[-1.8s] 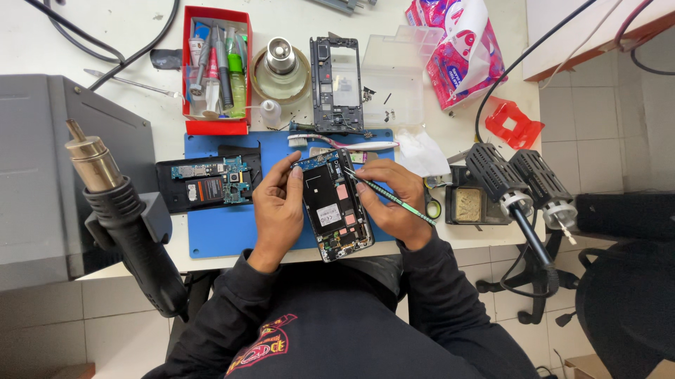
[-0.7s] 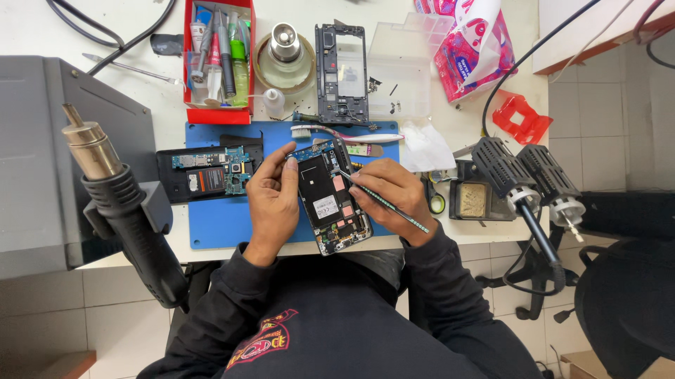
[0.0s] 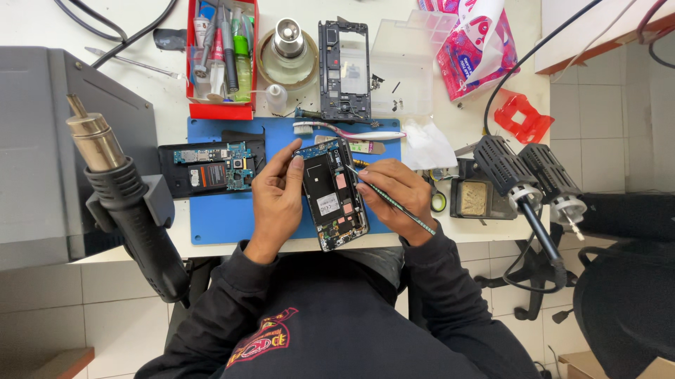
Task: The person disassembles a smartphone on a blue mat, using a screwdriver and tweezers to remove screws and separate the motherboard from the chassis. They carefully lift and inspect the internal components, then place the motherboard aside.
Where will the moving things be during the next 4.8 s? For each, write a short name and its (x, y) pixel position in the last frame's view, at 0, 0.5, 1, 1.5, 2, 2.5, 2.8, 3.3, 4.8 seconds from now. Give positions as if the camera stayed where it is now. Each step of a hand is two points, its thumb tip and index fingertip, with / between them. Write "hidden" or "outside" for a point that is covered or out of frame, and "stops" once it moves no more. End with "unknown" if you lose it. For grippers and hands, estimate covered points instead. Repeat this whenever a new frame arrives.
opened smartphone chassis: (331, 194) (330, 197) (324, 204) (322, 202) stops
green patterned tweezers: (393, 202) (388, 202) (394, 166) (389, 166) (384, 164) (382, 164) (380, 160) (379, 158) (378, 193)
narrow blue circuit board: (320, 148) (318, 150) (319, 160) (321, 161) (322, 161) (320, 162) (321, 161) (320, 160) (311, 154)
left hand: (294, 161)/(301, 142) (292, 162)/(299, 145) (291, 158)/(304, 150) (311, 161)/(313, 152) (313, 159)/(318, 164) (312, 158)/(317, 165) (313, 158)/(318, 167) (311, 156)/(317, 162) (280, 152)/(304, 148)
right hand: (359, 185)/(360, 178) (356, 187)/(356, 178) (360, 163)/(358, 152) (355, 164)/(359, 158) (353, 162)/(353, 157) (354, 161)/(352, 156) (355, 159)/(352, 156) (354, 159)/(351, 155) (342, 182)/(344, 177)

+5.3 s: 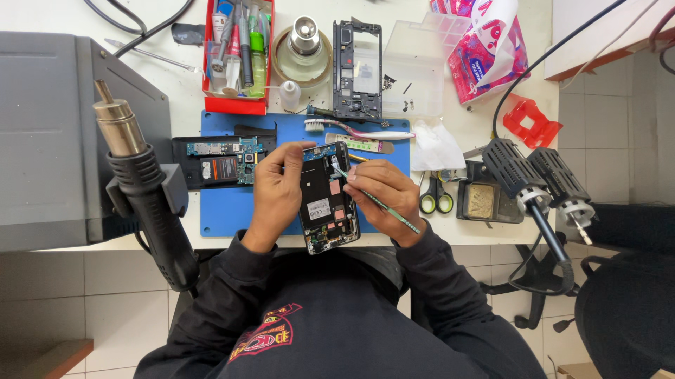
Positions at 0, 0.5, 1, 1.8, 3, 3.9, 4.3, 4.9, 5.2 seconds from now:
opened smartphone chassis: (328, 197) (321, 196) (325, 200) (323, 202) (330, 201) (314, 221) (308, 222) (310, 185) (311, 169)
green patterned tweezers: (380, 203) (378, 205) (382, 203) (372, 195) (392, 188) (309, 152) (282, 146) (356, 140) (367, 165)
narrow blue circuit board: (321, 152) (312, 159) (316, 161) (312, 163) (345, 145) (254, 142) (235, 155) (240, 152) (240, 152)
left hand: (293, 140)/(318, 140) (327, 156)/(324, 157) (327, 165)/(321, 140) (325, 166)/(321, 141) (327, 164)/(322, 146) (309, 180)/(306, 181) (301, 180)/(299, 183) (288, 159)/(293, 163) (271, 152)/(287, 153)
right hand: (344, 184)/(347, 181) (344, 186)/(343, 184) (349, 185)/(350, 182) (342, 185)/(349, 171) (361, 171)/(372, 160) (275, 144)/(273, 135) (257, 150)/(250, 141) (327, 135)/(317, 121) (345, 151)/(334, 139)

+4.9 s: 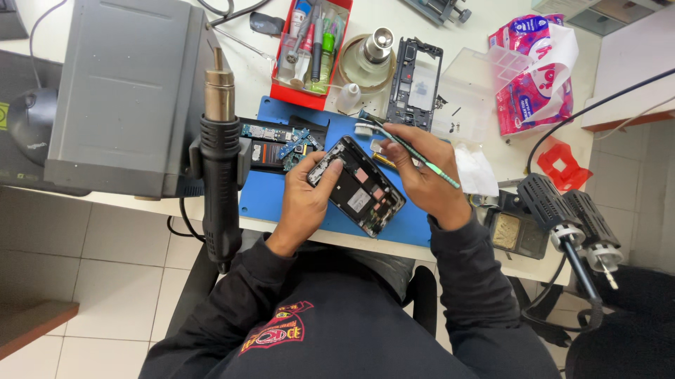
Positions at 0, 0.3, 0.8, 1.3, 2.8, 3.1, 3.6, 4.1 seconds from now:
opened smartphone chassis: (356, 187) (361, 172) (364, 167) (358, 166) (372, 197) stops
green patterned tweezers: (415, 153) (417, 178) (445, 180) (448, 177) (452, 202) (428, 208) (421, 206) (417, 205)
left hand: (342, 159)/(344, 163) (327, 149)/(340, 154) (309, 155)/(324, 149) (307, 156)/(321, 146) (359, 180)/(347, 125) (362, 176)/(356, 126) (360, 178)/(353, 125) (361, 180)/(351, 123)
right hand: (388, 143)/(381, 128) (399, 161)/(390, 148) (433, 164)/(419, 142) (420, 166)/(425, 144) (440, 173)/(419, 162) (408, 186)/(401, 174) (403, 189)/(398, 176) (399, 189)/(393, 177)

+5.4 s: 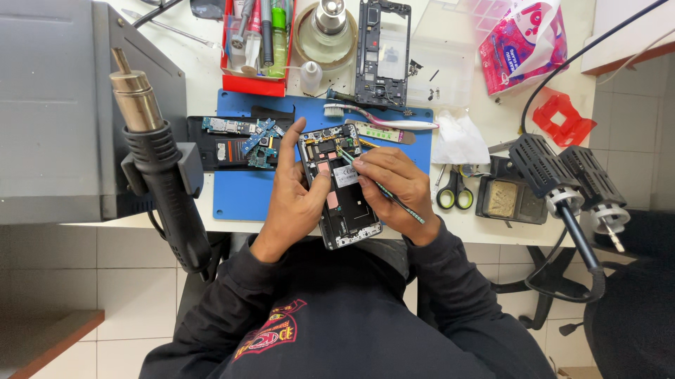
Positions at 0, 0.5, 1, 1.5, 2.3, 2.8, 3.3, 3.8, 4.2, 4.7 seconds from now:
opened smartphone chassis: (340, 185) (339, 185) (340, 186) (337, 184) (337, 182) (334, 182) (336, 182) (344, 181) (389, 171) (404, 169)
green patterned tweezers: (384, 188) (381, 187) (380, 190) (375, 191) (365, 193) (363, 195) (366, 194) (387, 189) (427, 173) (464, 134)
tiny round metal phone component: hidden hidden hidden hidden hidden hidden hidden hidden (403, 120) (453, 95)
left hand: (326, 168)/(306, 112) (326, 169)/(306, 114) (325, 168)/(306, 114) (323, 167)/(304, 116) (330, 173)/(305, 128) (327, 173)/(299, 128) (327, 175)/(302, 131) (333, 174)/(312, 128) (378, 159)/(367, 111) (392, 159)/(387, 111)
right hand: (359, 176)/(353, 166) (361, 175)/(352, 163) (359, 177)/(352, 165) (354, 178)/(348, 167) (344, 181)/(344, 161) (338, 182)/(343, 158) (346, 181)/(344, 159) (370, 173)/(367, 155) (411, 149)/(412, 133) (456, 111)/(458, 101)

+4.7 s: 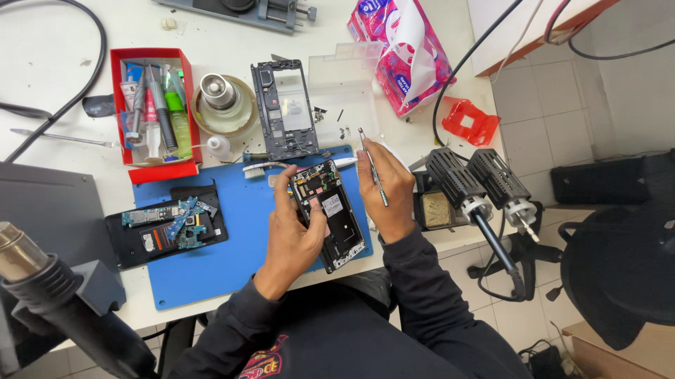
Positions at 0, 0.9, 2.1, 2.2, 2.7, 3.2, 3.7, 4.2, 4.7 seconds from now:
opened smartphone chassis: (328, 216) (327, 215) (330, 208) (330, 210) (300, 209) (289, 217) (286, 221) stops
green patterned tweezers: (374, 169) (378, 170) (384, 176) (386, 177) (372, 202) (350, 214) (344, 218) (344, 219) (334, 227)
left hand: (315, 209)/(297, 166) (315, 206)/(297, 163) (315, 200)/(297, 158) (314, 202)/(294, 159) (285, 208)/(249, 164) (275, 210)/(240, 166) (272, 213)/(235, 170) (274, 216)/(231, 171) (275, 217)/(240, 176)
right hand: (360, 151)/(361, 140) (368, 150)/(362, 134) (372, 156)/(379, 127) (374, 159)/(381, 135) (350, 193)/(349, 178) (329, 206)/(331, 191) (322, 207)/(325, 193) (323, 206)/(326, 195) (313, 210)/(312, 199)

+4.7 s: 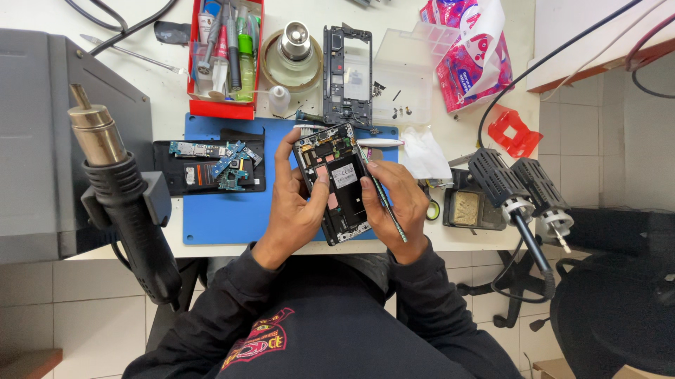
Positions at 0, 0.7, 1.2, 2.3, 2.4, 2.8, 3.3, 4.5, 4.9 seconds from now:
opened smartphone chassis: (333, 184) (335, 184) (334, 183) (328, 185) (327, 186) (327, 193) (326, 196) stops
green patterned tweezers: (383, 197) (383, 195) (378, 194) (370, 197) (369, 198) (373, 198) (361, 193) (357, 197) (355, 203)
left hand: (327, 177)/(304, 128) (324, 174)/(301, 127) (325, 178)/(297, 132) (320, 183)/(292, 139) (319, 181)/(293, 137) (318, 193)/(294, 158) (316, 200)/(290, 173) (331, 222)/(288, 177) (331, 221)/(288, 176)
right hand: (365, 177)/(367, 165) (364, 181)/(370, 167) (359, 181)/(365, 166) (350, 182)/(356, 167) (349, 182)/(354, 168) (352, 187)/(354, 172) (344, 187)/(346, 172) (334, 191)/(332, 179) (332, 194)/(329, 181)

